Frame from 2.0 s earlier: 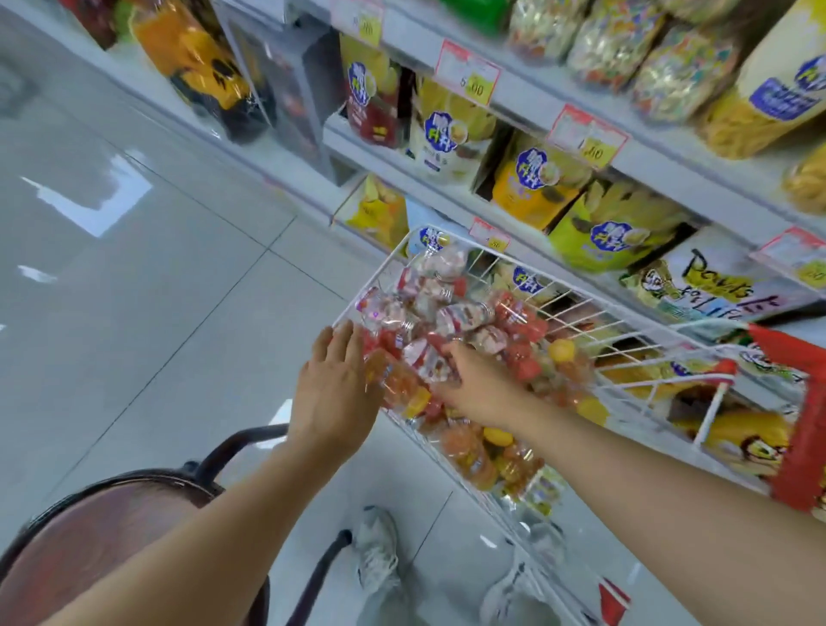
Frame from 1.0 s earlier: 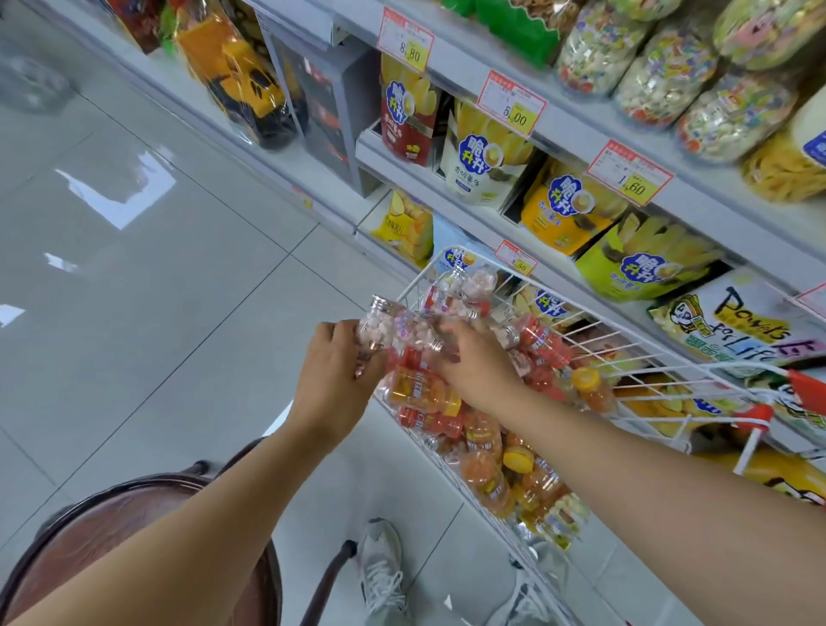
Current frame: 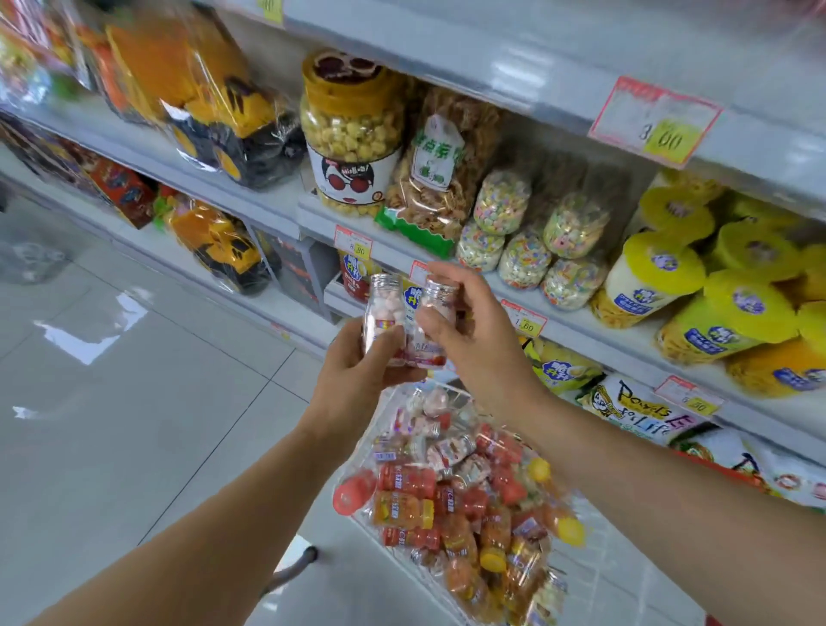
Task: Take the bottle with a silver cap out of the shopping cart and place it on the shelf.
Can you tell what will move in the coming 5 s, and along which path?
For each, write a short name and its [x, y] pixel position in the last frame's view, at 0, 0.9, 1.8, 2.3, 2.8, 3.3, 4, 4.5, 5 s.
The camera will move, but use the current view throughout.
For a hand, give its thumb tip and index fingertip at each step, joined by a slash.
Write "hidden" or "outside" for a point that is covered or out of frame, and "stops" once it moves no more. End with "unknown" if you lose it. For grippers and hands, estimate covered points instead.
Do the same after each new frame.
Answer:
silver-capped bottle of pink and white candy: [385, 314] outside outside outside outside outside outside outside outside
silver-capped bottle of pink and white candy: [432, 321] outside outside outside outside stops
left hand: [397, 329]/[400, 328] outside outside outside outside outside outside outside outside
right hand: [418, 306]/[426, 266] outside [661, 6]/outside outside outside outside outside outside outside

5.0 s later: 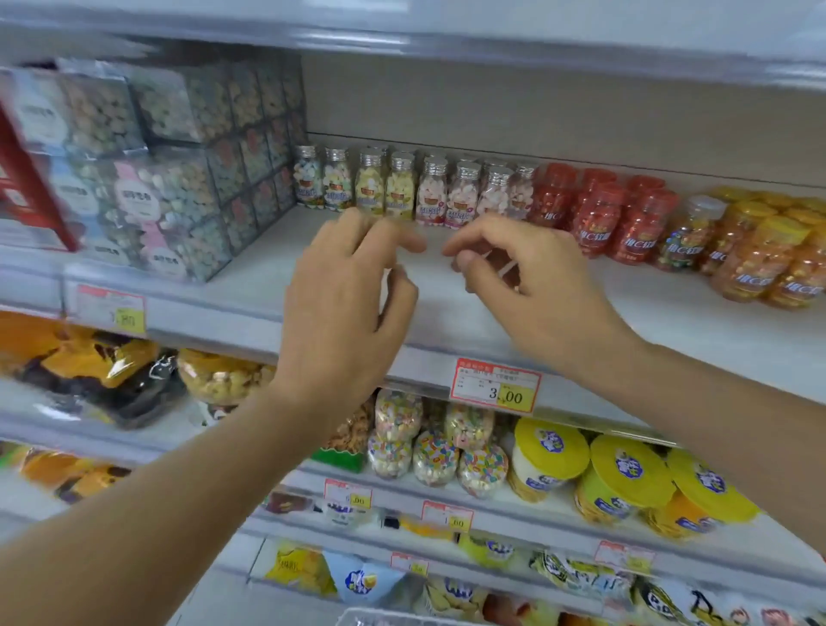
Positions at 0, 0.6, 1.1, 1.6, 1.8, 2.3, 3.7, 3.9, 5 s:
silver-capped bottle of pink and white candy: hidden outside outside outside outside outside [495, 238] [485, 241] [469, 227]
silver-capped bottle of pink and white candy: hidden hidden outside outside outside outside [552, 243] [551, 241] [526, 205]
left hand: [396, 262]/[415, 242] outside outside outside outside outside [491, 258]/[485, 252] [487, 257]/[478, 250] [472, 257]/[459, 245]
right hand: [463, 249]/[444, 252] outside outside outside outside outside [538, 267]/[553, 244] [538, 269]/[571, 238] [516, 247]/[515, 226]

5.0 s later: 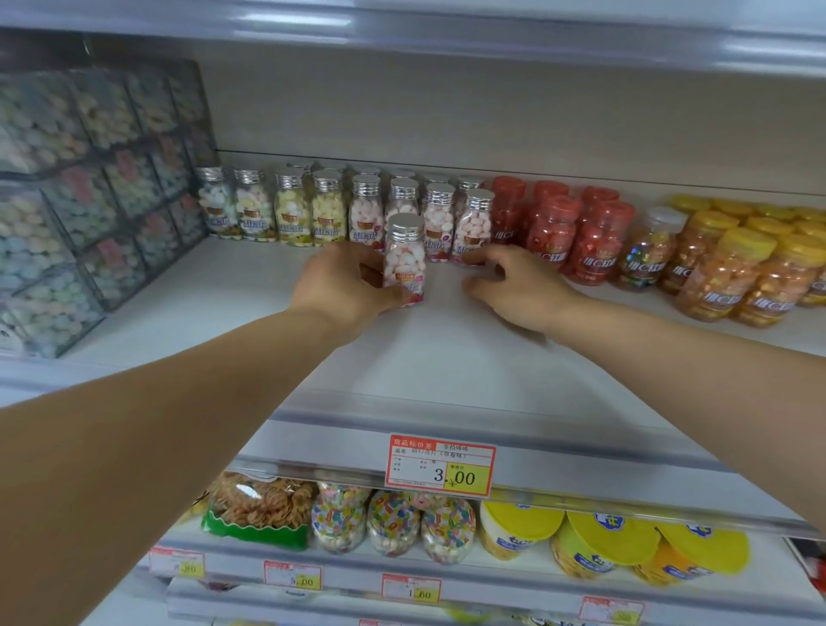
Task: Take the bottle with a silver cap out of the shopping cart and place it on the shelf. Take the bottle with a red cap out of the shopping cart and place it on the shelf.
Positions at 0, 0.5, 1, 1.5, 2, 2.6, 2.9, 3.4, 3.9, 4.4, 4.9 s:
silver-capped bottle of pink and white candy: [404, 259] [412, 263] [413, 262] [396, 249] [367, 226] [360, 229] stops
left hand: [413, 290]/[398, 277] [422, 295]/[408, 282] [335, 301]/[328, 277] [328, 316]/[325, 275] [329, 317]/[326, 276] [310, 294]/[317, 275] [261, 331]/[280, 293] outside outside outside outside
right hand: [464, 275]/[462, 250] [460, 274]/[459, 257] [407, 284]/[427, 265] [385, 305]/[372, 283] [352, 277]/[345, 258] [358, 284]/[357, 259] [353, 278]/[329, 263] outside outside outside outside

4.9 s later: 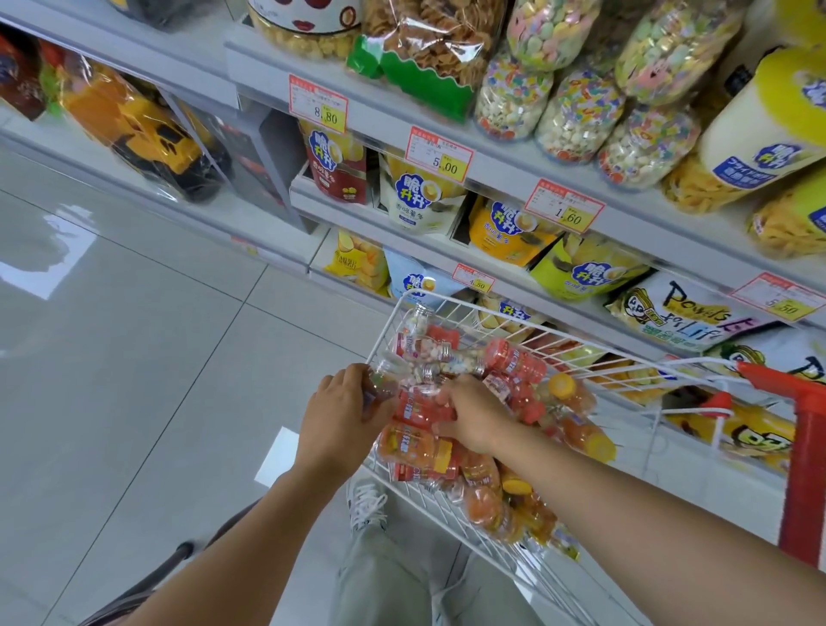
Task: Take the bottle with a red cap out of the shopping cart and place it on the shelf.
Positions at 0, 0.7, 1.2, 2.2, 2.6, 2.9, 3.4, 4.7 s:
grey-capped jar of multicolored candy: [381, 383] [619, 21] hidden hidden hidden hidden hidden hidden
red-capped jar of red candy: [423, 408] outside hidden hidden hidden hidden outside outside
left hand: [395, 389]/[374, 376] [620, 77]/[578, 68] unknown
right hand: [431, 421]/[437, 394] [781, 63]/[752, 34] unknown

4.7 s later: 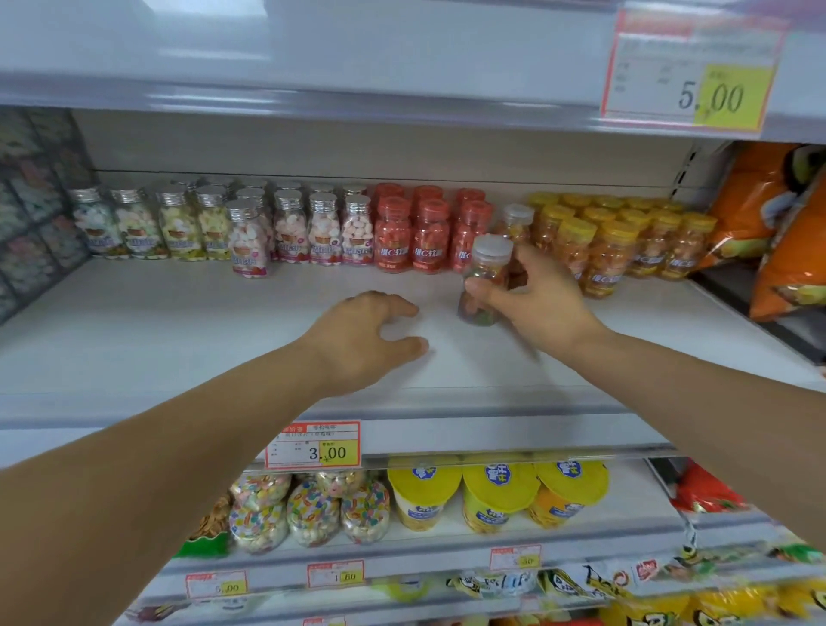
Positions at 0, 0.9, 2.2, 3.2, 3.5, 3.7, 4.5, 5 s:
grey-capped jar of multicolored candy: [485, 280] [513, 273] [510, 290] [523, 270] [522, 257] stops
left hand: [430, 334]/[423, 300] [476, 356]/[457, 307] [476, 356]/[460, 308] [475, 356]/[459, 307] [475, 356]/[459, 307] [477, 356]/[459, 306] [452, 316]/[452, 301] outside/[232, 619]
right hand: [463, 280]/[481, 256] [505, 297]/[545, 268] [498, 333]/[505, 277] [501, 311]/[492, 288] [494, 296]/[494, 268] [493, 305]/[496, 268] [498, 305]/[495, 281] [297, 598]/[298, 608]

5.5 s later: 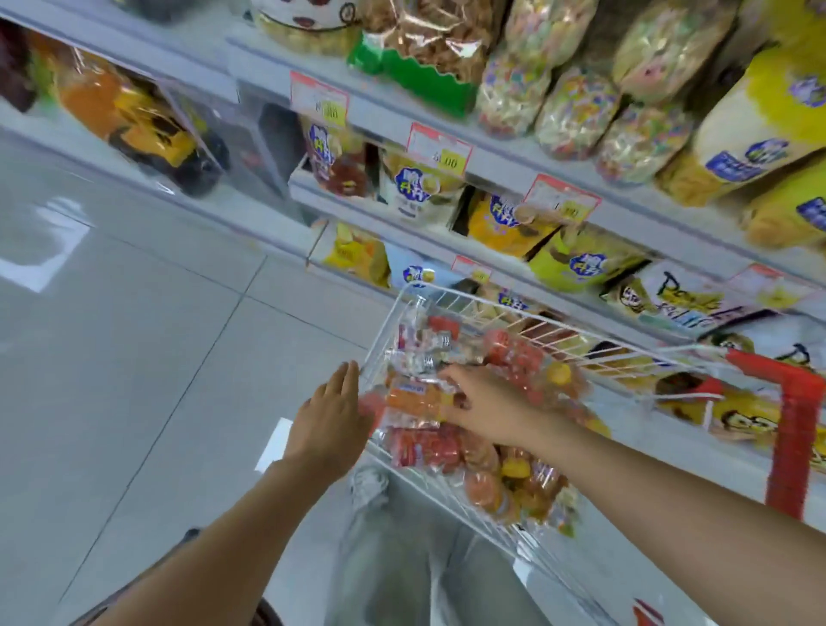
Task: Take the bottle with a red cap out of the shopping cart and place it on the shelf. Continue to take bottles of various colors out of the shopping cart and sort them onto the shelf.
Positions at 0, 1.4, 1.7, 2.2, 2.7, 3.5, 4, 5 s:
yellow-capped jar of orange candy: [419, 399] [461, 401] [474, 404] [600, 311] hidden hidden hidden hidden
yellow-capped jar of orange candy: hidden hidden [545, 479] [659, 362] hidden hidden hidden hidden
left hand: [376, 395]/[356, 353] [470, 413]/[457, 393] [485, 417]/[470, 393] [605, 330]/[572, 329] unknown
right hand: [436, 408]/[437, 371] [527, 476]/[533, 419] [544, 491]/[544, 445] [685, 366]/[664, 339] unknown

